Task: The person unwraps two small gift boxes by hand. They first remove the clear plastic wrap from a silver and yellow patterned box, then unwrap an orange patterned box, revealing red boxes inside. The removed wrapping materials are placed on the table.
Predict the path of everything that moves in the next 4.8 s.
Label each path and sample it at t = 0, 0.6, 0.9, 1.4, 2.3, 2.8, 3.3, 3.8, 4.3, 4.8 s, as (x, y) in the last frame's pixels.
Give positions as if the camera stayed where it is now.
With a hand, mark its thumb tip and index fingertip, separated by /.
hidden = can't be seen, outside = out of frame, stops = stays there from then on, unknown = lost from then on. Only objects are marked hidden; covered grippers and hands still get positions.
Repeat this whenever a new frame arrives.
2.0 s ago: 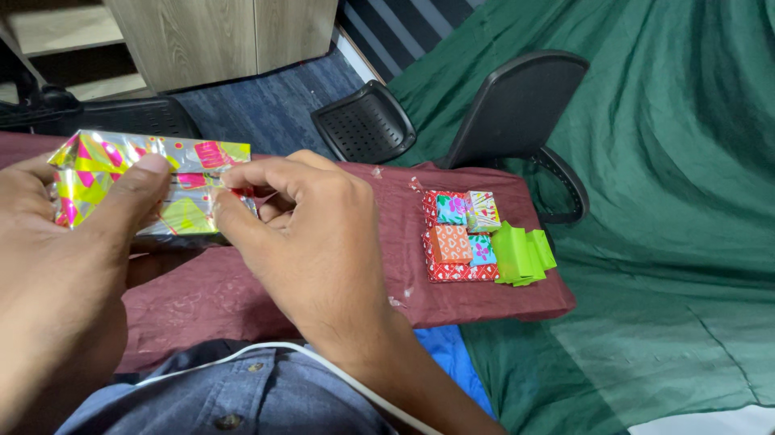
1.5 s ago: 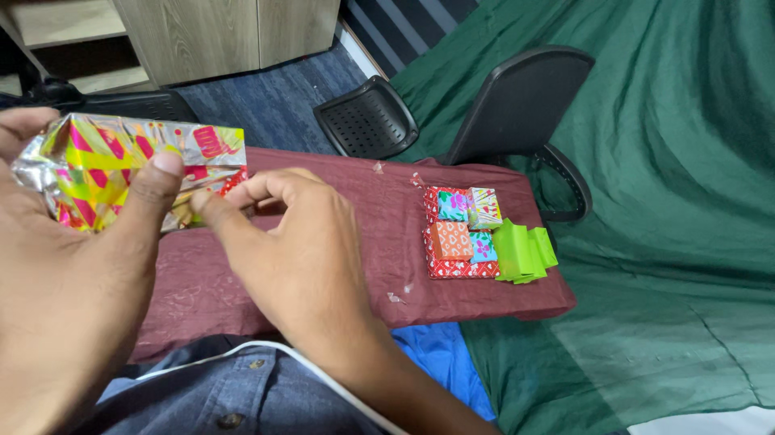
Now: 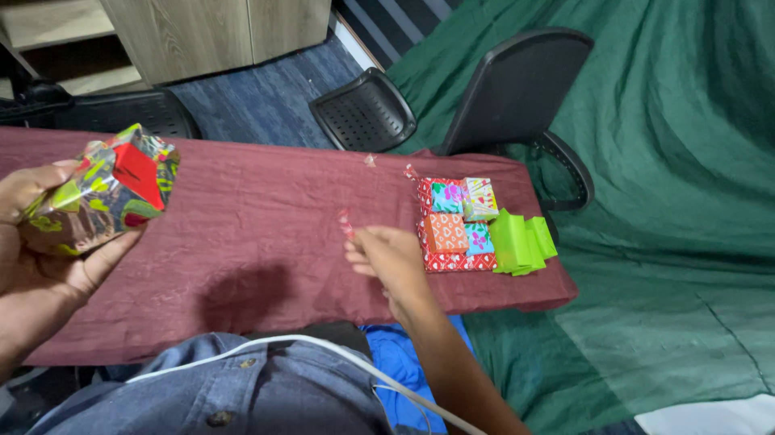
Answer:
small red cardboard box: (109, 191) (144, 206) (147, 208) (148, 211) (162, 213) (185, 219) (218, 225) (268, 191) (216, 193) (172, 197)
silver and yellow patterned foil wrapping paper: (99, 193) (136, 206) (141, 208) (142, 212) (155, 214) (177, 213) (210, 220) (238, 212) (249, 217) (255, 207)
red-stained tape strip: (346, 225) (390, 276) (390, 284) (392, 279) (390, 285) hidden hidden hidden (389, 282) hidden
left hand: (57, 163)/(94, 162) (105, 187)/(129, 183) (109, 184)/(134, 185) (115, 189)/(132, 189) (125, 190)/(141, 193) (158, 194)/(172, 200) (205, 216)/(176, 175) (146, 204)/(155, 172) (202, 172)/(236, 180) (155, 177)/(185, 167)
right hand: (356, 232)/(348, 240) (390, 283)/(394, 287) (394, 286)/(397, 295) (387, 283)/(389, 286) (393, 290)/(389, 290) (391, 259)/(387, 255) (275, 211)/(265, 196) (318, 199)/(312, 186) (302, 198)/(275, 206) (315, 197)/(303, 188)

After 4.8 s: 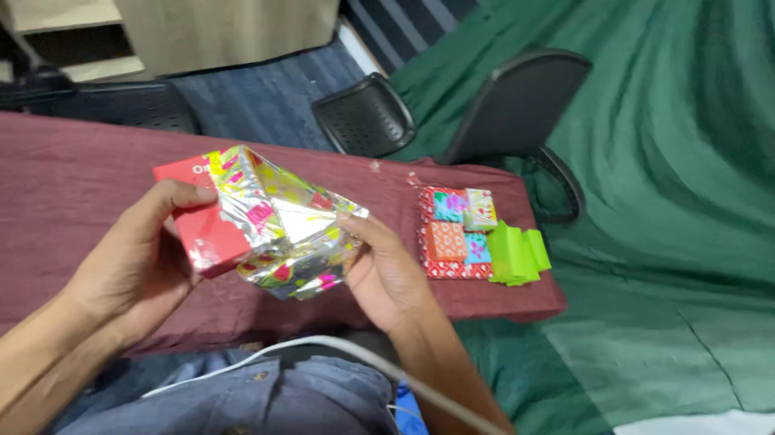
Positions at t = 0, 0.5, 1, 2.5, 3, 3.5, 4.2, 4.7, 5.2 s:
small red cardboard box: (212, 211) (165, 221) (152, 190) (131, 209) (134, 207) (103, 195) (116, 179) (86, 174) (146, 196)
silver and yellow patterned foil wrapping paper: (288, 224) (254, 209) (267, 191) (248, 189) (239, 188) (222, 185) (190, 162) (150, 137) (183, 171)
left hand: (201, 193)/(224, 182) (156, 187)/(198, 169) (157, 167)/(184, 144) (139, 198)/(150, 185) (141, 198)/(154, 195) (126, 181)/(165, 181) (133, 169)/(149, 163) (140, 177)/(130, 144) (159, 170)/(89, 144)
right hand: (346, 217)/(332, 206) (318, 178)/(315, 175) (342, 173)/(346, 164) (230, 246)/(233, 223) (246, 233)/(239, 221) (296, 241)/(296, 223) (195, 255)/(204, 249) (219, 203)/(211, 202) (221, 203)/(216, 204)

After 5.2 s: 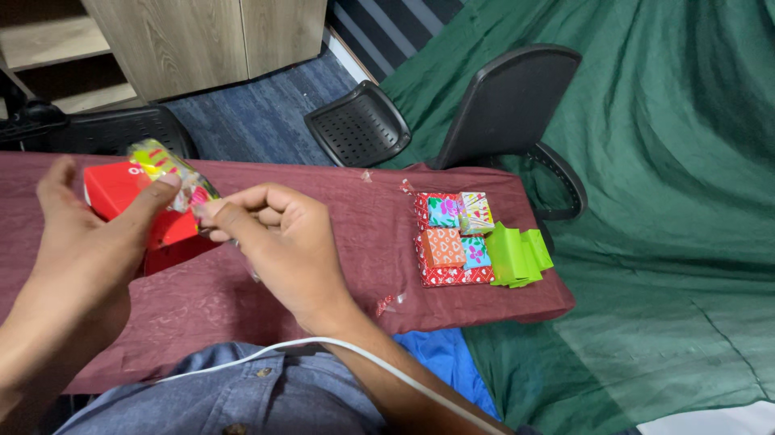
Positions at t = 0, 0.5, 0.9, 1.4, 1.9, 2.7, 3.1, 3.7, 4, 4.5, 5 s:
small red cardboard box: (148, 211) (190, 201) (195, 205) (206, 214) (204, 218) (218, 241) (214, 249) (220, 253) (219, 257) (224, 267) (208, 287)
silver and yellow patterned foil wrapping paper: (182, 184) (228, 198) (251, 254) (255, 271) (257, 281) (273, 292) (269, 295) (267, 297) (265, 298) (266, 304) (254, 312)
clear tape strip: hidden (199, 226) (198, 233) (200, 236) (203, 239) (240, 234) (244, 238) (263, 232) (279, 235) (276, 246) (337, 241)
left hand: (158, 185)/(91, 166) (212, 254)/(179, 166) (207, 258)/(189, 175) (201, 263)/(210, 185) (204, 263)/(211, 189) (213, 270)/(215, 220) (213, 280)/(214, 220) (211, 275)/(218, 224) (210, 273)/(213, 225) (214, 280)/(225, 237) (195, 299)/(211, 259)
right hand: (219, 211)/(215, 213) (218, 214)/(214, 219) (212, 218)/(212, 227) (213, 225)/(211, 227) (212, 228)/(209, 232) (257, 219)/(253, 225) (270, 218)/(263, 228) (296, 215)/(286, 222) (313, 223)/(301, 231) (320, 235)/(309, 238) (350, 252)/(342, 251)

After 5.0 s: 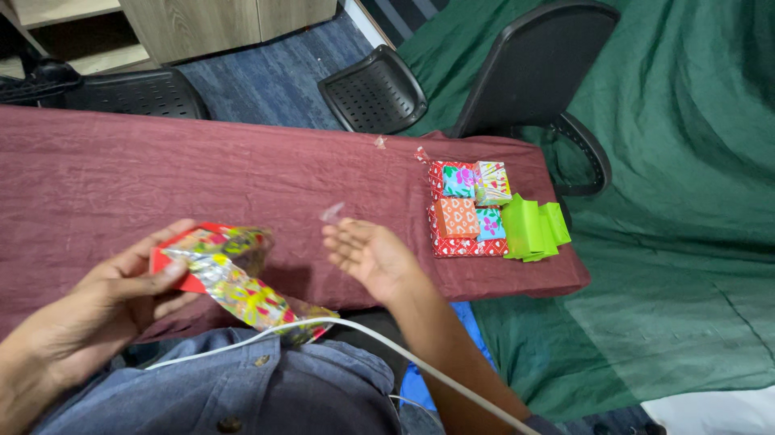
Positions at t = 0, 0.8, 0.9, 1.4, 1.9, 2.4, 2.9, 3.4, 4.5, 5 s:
small red cardboard box: (194, 256) (158, 252) (156, 252) (163, 246) (210, 219) (236, 193) (205, 207) (175, 201) hidden (19, 234)
silver and yellow patterned foil wrapping paper: (242, 284) (210, 274) (209, 275) (216, 274) (249, 260) (263, 244) (272, 244) (276, 252) (320, 276) (302, 246)
clear tape strip: (332, 214) (379, 267) (375, 268) (368, 272) stops
left hand: (178, 269)/(198, 227) (142, 251)/(151, 221) (138, 252)/(148, 221) (146, 248)/(156, 219) (185, 240)/(196, 195) (133, 254)/(184, 167) (178, 190)/(215, 175) (144, 175)/(205, 174) (109, 230)/(122, 237) (114, 186)/(139, 201)
right hand: (346, 226)/(338, 224) (372, 269)/(380, 264) (365, 275)/(375, 268) (353, 297)/(370, 271) (375, 232)/(376, 226) (264, 211)/(272, 170) (237, 209)/(259, 148) (227, 198)/(235, 200) (303, 206)/(301, 211) (289, 170)/(284, 174)

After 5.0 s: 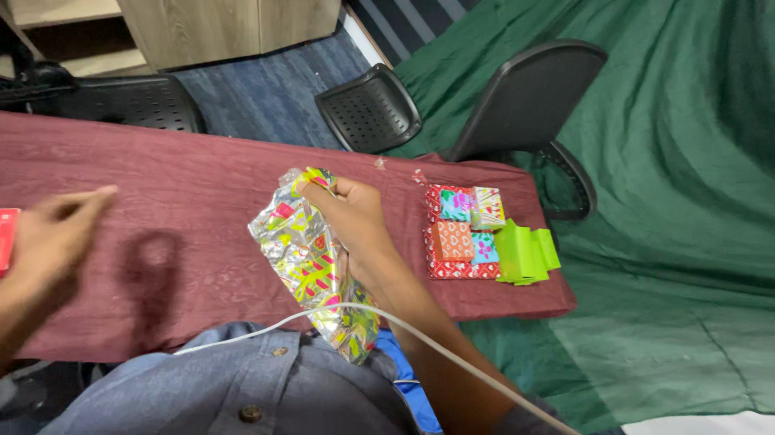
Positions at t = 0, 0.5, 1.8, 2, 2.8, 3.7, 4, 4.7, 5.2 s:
silver and yellow patterned foil wrapping paper: (309, 260) (330, 266) (393, 273) (379, 258) (346, 200) (318, 233) (364, 241) stops
orange heart-patterned gift box: (453, 240) (453, 240) (453, 240) (453, 240) (453, 240) (453, 240) (450, 235) (424, 205) (424, 164)
left hand: (116, 194)/(138, 208) (265, 200)/(282, 193) (292, 191)/(299, 182) (241, 191)/(220, 198) (250, 174)/(261, 166) (194, 237)/(199, 224) (180, 243)/(184, 232) (248, 242)/(258, 240) (304, 161)/(336, 165)
right hand: (300, 187)/(294, 190) (291, 197)/(283, 198) (349, 179)/(333, 193) (347, 168)/(332, 179) (299, 259)/(284, 247) (414, 251)/(410, 244) (437, 250)/(457, 240) (425, 208)/(412, 208) (417, 159)/(372, 174)

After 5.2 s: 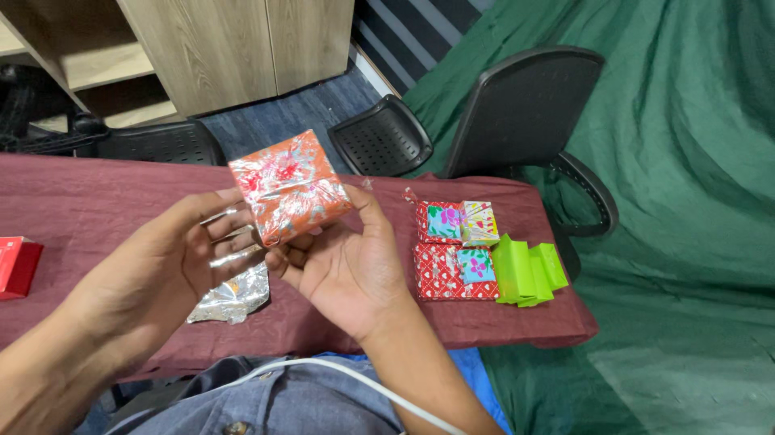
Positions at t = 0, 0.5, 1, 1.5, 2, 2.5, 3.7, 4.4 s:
orange heart-patterned gift box: (291, 187) (250, 173) (236, 173) (247, 179) (220, 181) (217, 190) (213, 218) (202, 220)
left hand: (221, 194)/(267, 195) (231, 203)/(246, 184) (206, 202)/(242, 201) (232, 222)/(235, 178) (239, 223)/(193, 145) (227, 237)/(181, 165) (179, 251)/(196, 227) (171, 258)/(173, 264)
right hand: (350, 182)/(301, 201) (324, 186)/(288, 190) (282, 180)/(290, 155) (227, 201)/(252, 174) (217, 194)/(237, 183) (232, 200)/(227, 197) (268, 189)/(261, 199) (277, 193)/(267, 201)

